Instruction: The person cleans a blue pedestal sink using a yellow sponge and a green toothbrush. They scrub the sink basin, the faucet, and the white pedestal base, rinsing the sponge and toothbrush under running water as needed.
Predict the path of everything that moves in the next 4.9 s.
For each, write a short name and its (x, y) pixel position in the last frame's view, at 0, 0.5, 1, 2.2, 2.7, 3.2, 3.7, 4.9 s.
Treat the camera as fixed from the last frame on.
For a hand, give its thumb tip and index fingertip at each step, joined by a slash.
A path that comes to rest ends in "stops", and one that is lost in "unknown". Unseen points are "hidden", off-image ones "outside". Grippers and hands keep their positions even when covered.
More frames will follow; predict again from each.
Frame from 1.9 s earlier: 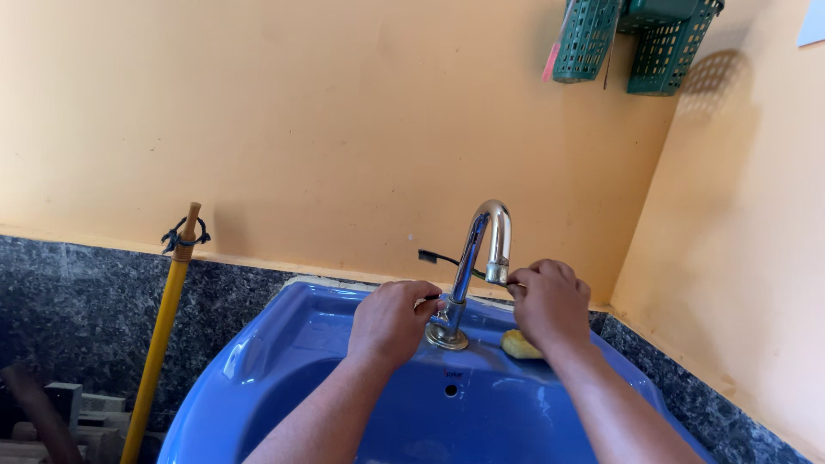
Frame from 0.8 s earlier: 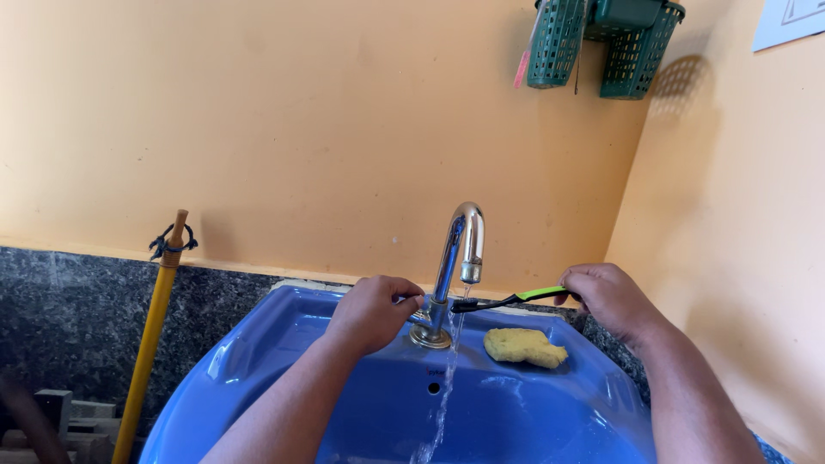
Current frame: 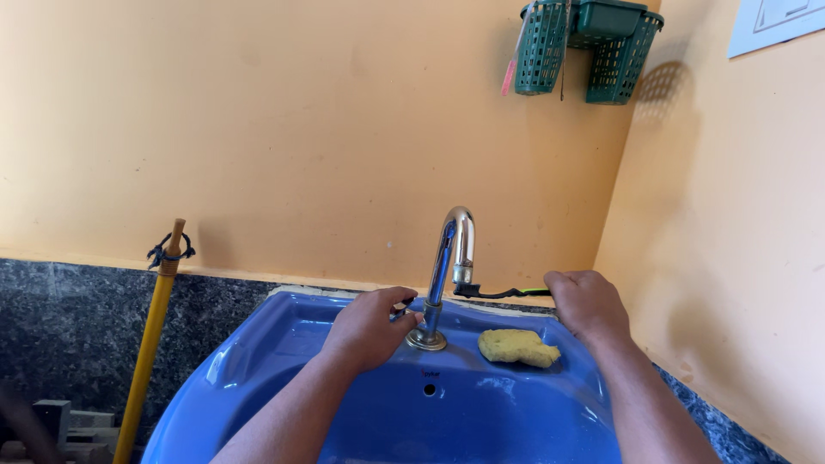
green and black toothbrush: (517, 293) (510, 294) (504, 295) (506, 295) (511, 293) (498, 308) (498, 310) (480, 348)
left hand: (419, 318)/(408, 296) (419, 318)/(408, 295) (421, 319)/(410, 294) (421, 319)/(409, 294) (420, 316)/(409, 293) (412, 294)/(407, 300) (409, 285)/(404, 290) (413, 308)/(410, 296)
right hand: (551, 277)/(550, 297) (545, 284)/(552, 314) (541, 286)/(550, 315) (538, 283)/(544, 311) (544, 283)/(557, 316) (533, 292)/(546, 319) (534, 287)/(550, 316) (502, 353)/(516, 358)

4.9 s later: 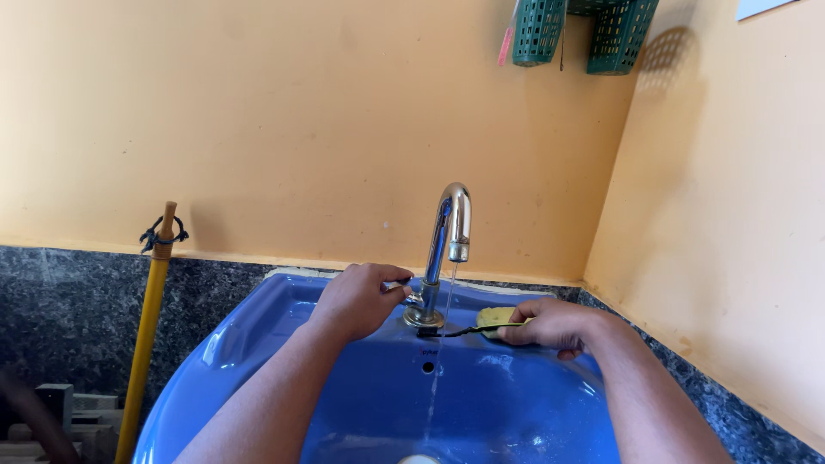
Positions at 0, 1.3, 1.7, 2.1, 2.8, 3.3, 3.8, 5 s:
green and black toothbrush: (477, 329) (460, 322) (459, 319) (459, 313) (456, 309) (445, 316) (447, 314) (462, 296)
right hand: (499, 333)/(514, 338) (473, 295)/(476, 271) (473, 293)/(484, 254) (473, 284)/(478, 266) (468, 278)/(473, 259) (451, 288)/(457, 257) (453, 287)/(463, 249) (489, 275)/(502, 263)

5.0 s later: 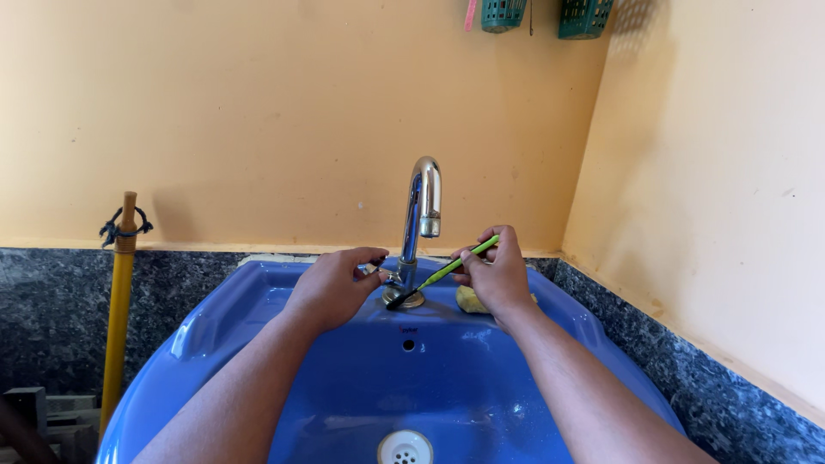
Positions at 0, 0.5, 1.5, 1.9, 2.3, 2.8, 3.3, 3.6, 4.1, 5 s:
green and black toothbrush: (441, 273) (434, 311) (433, 310) (407, 319) (413, 343) (454, 314) (438, 322) (437, 342) (425, 314) (430, 337)
left hand: (386, 275)/(382, 255) (370, 272)/(369, 260) (360, 269)/(359, 267) (358, 271)/(355, 268) (358, 274)/(355, 270) (371, 284)/(364, 286) (369, 285)/(363, 286) (369, 285)/(363, 285) (371, 289)/(364, 288) (372, 293)/(365, 292)
right hand: (467, 251)/(480, 239) (454, 290)/(466, 274) (476, 317)/(466, 313) (452, 328)/(439, 324) (455, 335)/(443, 337) (490, 305)/(480, 297) (474, 298)/(459, 297) (471, 318)/(458, 314) (457, 298)/(452, 293) (455, 315)/(454, 302)

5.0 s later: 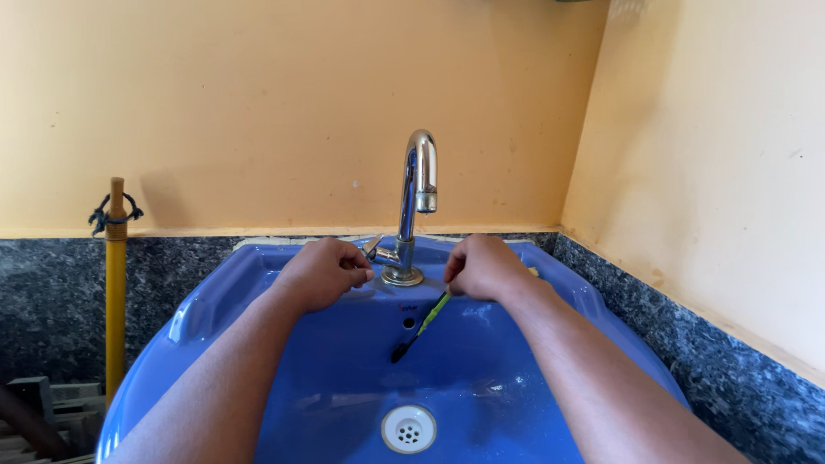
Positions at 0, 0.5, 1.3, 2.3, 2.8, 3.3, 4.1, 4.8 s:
green and black toothbrush: (429, 317) (438, 307) (456, 280) (450, 274) (467, 230) (470, 236) (425, 321) (413, 306)
left hand: (369, 276)/(362, 275) (368, 277)/(362, 274) (367, 277)/(360, 276) (379, 256)/(360, 238) (378, 234)/(356, 236) (416, 255)/(418, 261) (410, 233)/(426, 257) (397, 234)/(385, 223)
right hand: (454, 294)/(452, 281) (447, 285)/(449, 256) (459, 253)/(461, 226) (464, 244)/(457, 211) (504, 200)/(515, 174) (502, 206)/(518, 174) (416, 248)/(404, 253) (422, 238)/(405, 242)

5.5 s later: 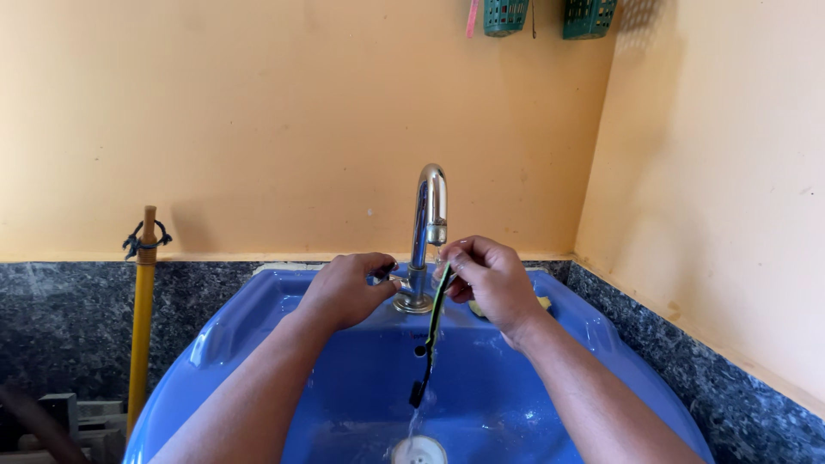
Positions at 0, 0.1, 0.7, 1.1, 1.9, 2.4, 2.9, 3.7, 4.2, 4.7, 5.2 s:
green and black toothbrush: (433, 333) (445, 317) (440, 319) (427, 312) (399, 353) (355, 359) outside outside outside outside outside
left hand: (396, 287)/(389, 267) (399, 288)/(391, 265) (373, 259)/(365, 259) (411, 319)/(392, 331) (354, 343)/(349, 336) (210, 312)/(196, 295) (238, 388)/(216, 350) outside outside outside outside
right hand: (454, 252)/(444, 261) (480, 242)/(469, 249) (477, 269)/(474, 273) (475, 268)/(470, 275) (433, 334)/(426, 329) (400, 353)/(404, 354) outside outside outside outside outside

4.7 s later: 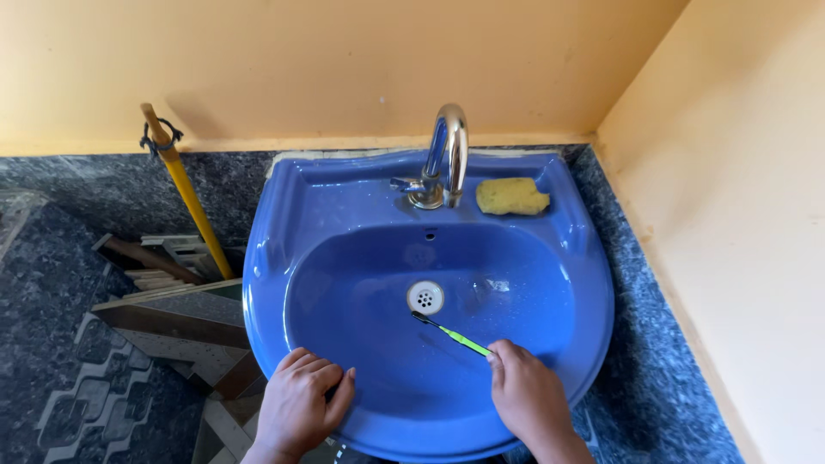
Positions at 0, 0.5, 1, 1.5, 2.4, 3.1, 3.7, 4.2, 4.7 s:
green and black toothbrush: (459, 338) (452, 351) (454, 343) (454, 345) (461, 337) (628, 415) (460, 402) (447, 384) (440, 380)
left hand: (354, 361)/(337, 382) (357, 372)/(340, 387) (367, 360)/(356, 366) (365, 363)/(356, 385) (390, 346)/(368, 373) (383, 414)/(355, 388) (403, 416)/(382, 396) (414, 401)/(397, 382) (424, 395)/(407, 375)
right hand: (494, 349)/(496, 346) (483, 368)/(483, 361) (487, 359)/(486, 352) (486, 361)/(486, 356) (494, 347)/(496, 343) (595, 443)/(585, 429) (457, 415)/(448, 411) (440, 398)/(434, 395) (436, 390)/(430, 388)

